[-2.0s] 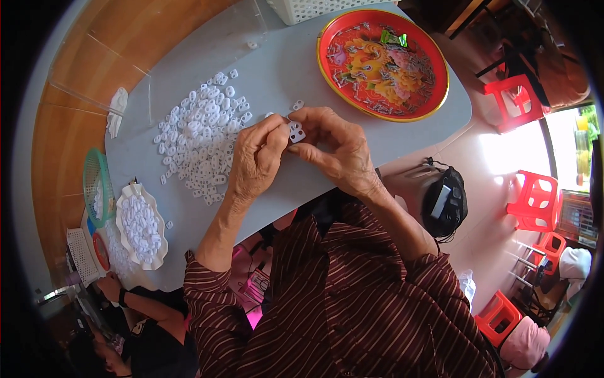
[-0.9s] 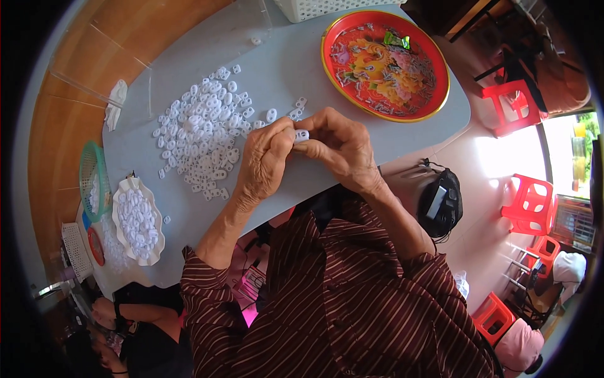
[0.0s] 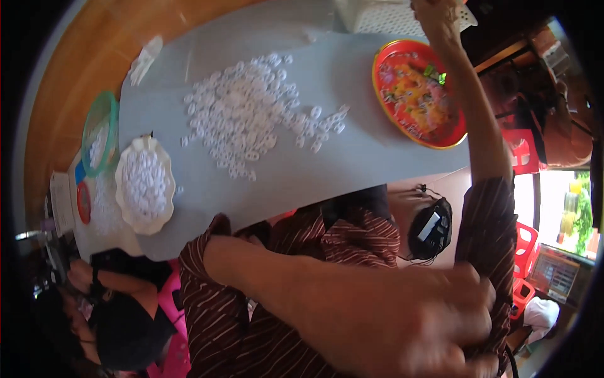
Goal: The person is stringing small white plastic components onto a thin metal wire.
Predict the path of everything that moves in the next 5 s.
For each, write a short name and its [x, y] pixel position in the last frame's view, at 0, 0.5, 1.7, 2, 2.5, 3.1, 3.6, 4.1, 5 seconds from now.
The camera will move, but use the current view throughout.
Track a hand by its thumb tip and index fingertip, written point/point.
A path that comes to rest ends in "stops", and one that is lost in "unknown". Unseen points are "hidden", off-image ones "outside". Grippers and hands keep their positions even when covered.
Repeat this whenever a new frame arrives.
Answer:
white plastic cord lock insert: hidden hidden hidden [298, 115] [316, 106] [313, 112] [329, 131] [334, 131] [334, 140]
left hand: [435, 352]/[445, 342] outside [274, 102]/[279, 98] [295, 106]/[294, 109] [307, 105]/[309, 111] [311, 115]/[310, 114] [314, 110]/[323, 138] [328, 129]/[335, 137] [332, 142]/[335, 147]
right hand: outside [304, 117]/[294, 111] [305, 121]/[303, 117] [309, 122]/[305, 120] [328, 105]/[319, 110] [323, 118]/[320, 117] [339, 135]/[344, 123] [361, 136]/[365, 128] [405, 91]/[404, 87]

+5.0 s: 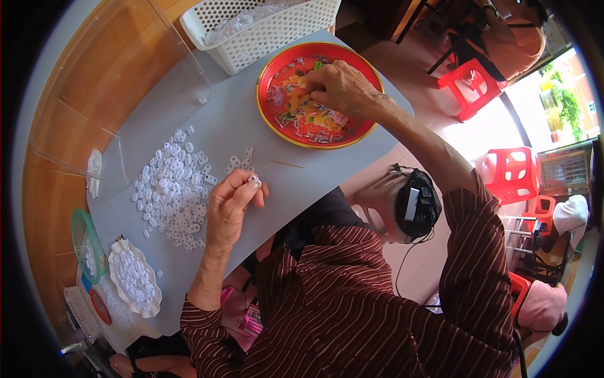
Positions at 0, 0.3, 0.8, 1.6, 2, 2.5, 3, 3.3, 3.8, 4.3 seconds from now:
right hand: [315, 94]/[315, 90] [317, 98]/[315, 94] [313, 99]/[313, 96] [316, 102]/[313, 96] [332, 124]/[331, 122] [332, 112]/[333, 109] [276, 173]/[271, 164] [260, 173]/[258, 173] [261, 172]/[257, 155] [264, 174]/[262, 158]

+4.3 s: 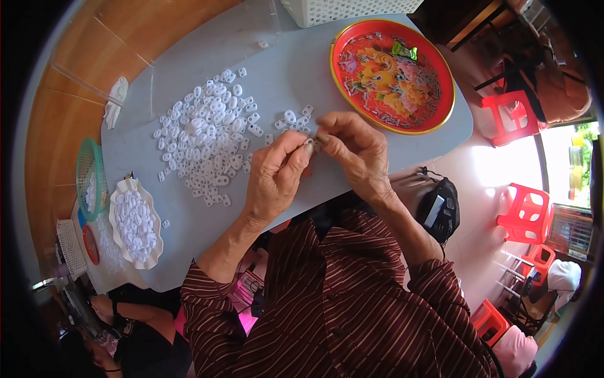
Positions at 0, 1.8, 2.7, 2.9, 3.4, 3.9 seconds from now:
white plastic cord lock insert: [310, 144] [316, 145] [319, 144] [318, 144] [325, 132] [327, 138]
left hand: [309, 146]/[309, 147] [315, 147]/[316, 151] [289, 126]/[290, 117] [290, 119]/[288, 113] [296, 136]/[300, 121] [309, 136]/[308, 139]
right hand: [323, 139]/[323, 121] [323, 139]/[325, 142] [322, 147]/[322, 144] [320, 148]/[320, 144] [330, 134]/[326, 129] [332, 138]/[328, 132]

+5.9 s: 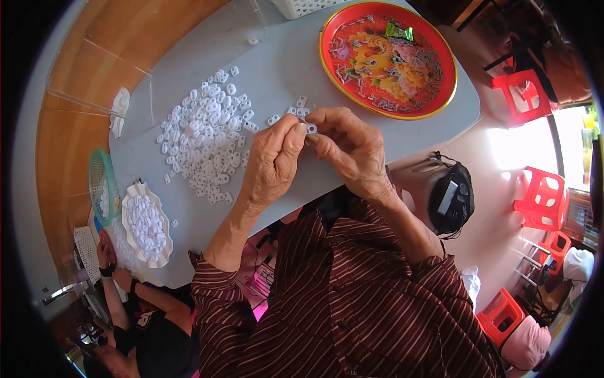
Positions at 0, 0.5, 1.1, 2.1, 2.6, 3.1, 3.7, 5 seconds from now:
white plastic cord lock insert: [311, 129] [310, 138] [317, 143] hidden hidden hidden hidden hidden
white oval plastic cord lock shell: hidden [307, 131] [314, 141] hidden hidden hidden hidden hidden
white plastic cord lock insert: hidden hidden hidden hidden hidden hidden [305, 114] [318, 143]
left hand: [301, 126]/[300, 130] [300, 125]/[297, 133] [304, 133]/[306, 138] [332, 174]/[332, 173] [324, 168]/[323, 168] [295, 139]/[296, 142] [300, 121]/[306, 127] [315, 144]/[316, 148]
right hand: [312, 139]/[310, 119] [304, 150]/[309, 123] [310, 152]/[318, 140] outside [309, 97]/[307, 96] [303, 100]/[301, 95] [326, 114]/[320, 109] [390, 62]/[389, 56]

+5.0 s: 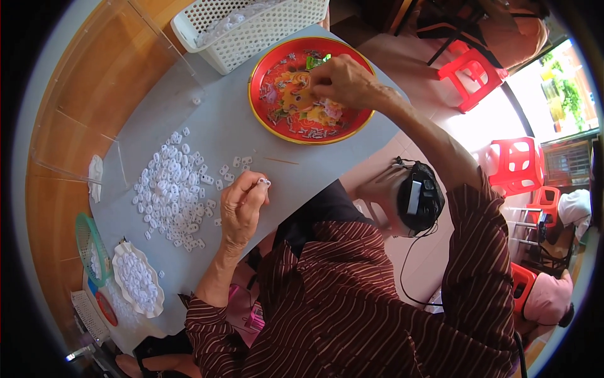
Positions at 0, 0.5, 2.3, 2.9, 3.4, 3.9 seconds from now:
right hand: [316, 93]/[315, 87] [306, 96]/[303, 93] [277, 172]/[271, 156] [278, 176]/[279, 171] [269, 172]/[276, 170] [268, 170]/[276, 170]

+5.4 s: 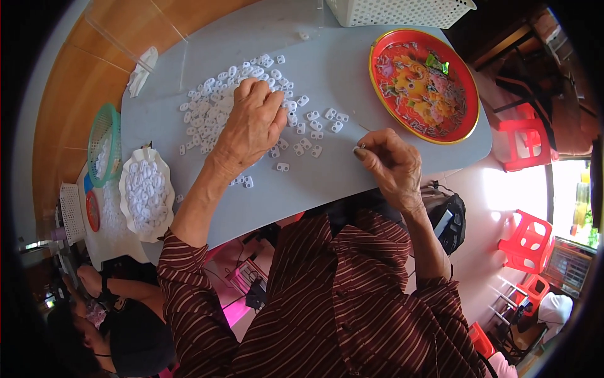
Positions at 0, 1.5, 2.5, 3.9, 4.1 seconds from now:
white plastic cord lock insert: [359, 148] [352, 149] [349, 140] [358, 140] [356, 140]
white oval plastic cord lock shell: hidden [310, 111] [343, 122] [349, 124] [350, 126]
left hand: [278, 112]/[282, 101] [305, 112]/[306, 104] [337, 118]/[340, 116] [342, 125]/[343, 118] [342, 125]/[346, 119]
right hand: [358, 153]/[364, 147] [354, 155]/[361, 146] [356, 142]/[353, 134] [365, 140]/[367, 128] [363, 141]/[366, 128]

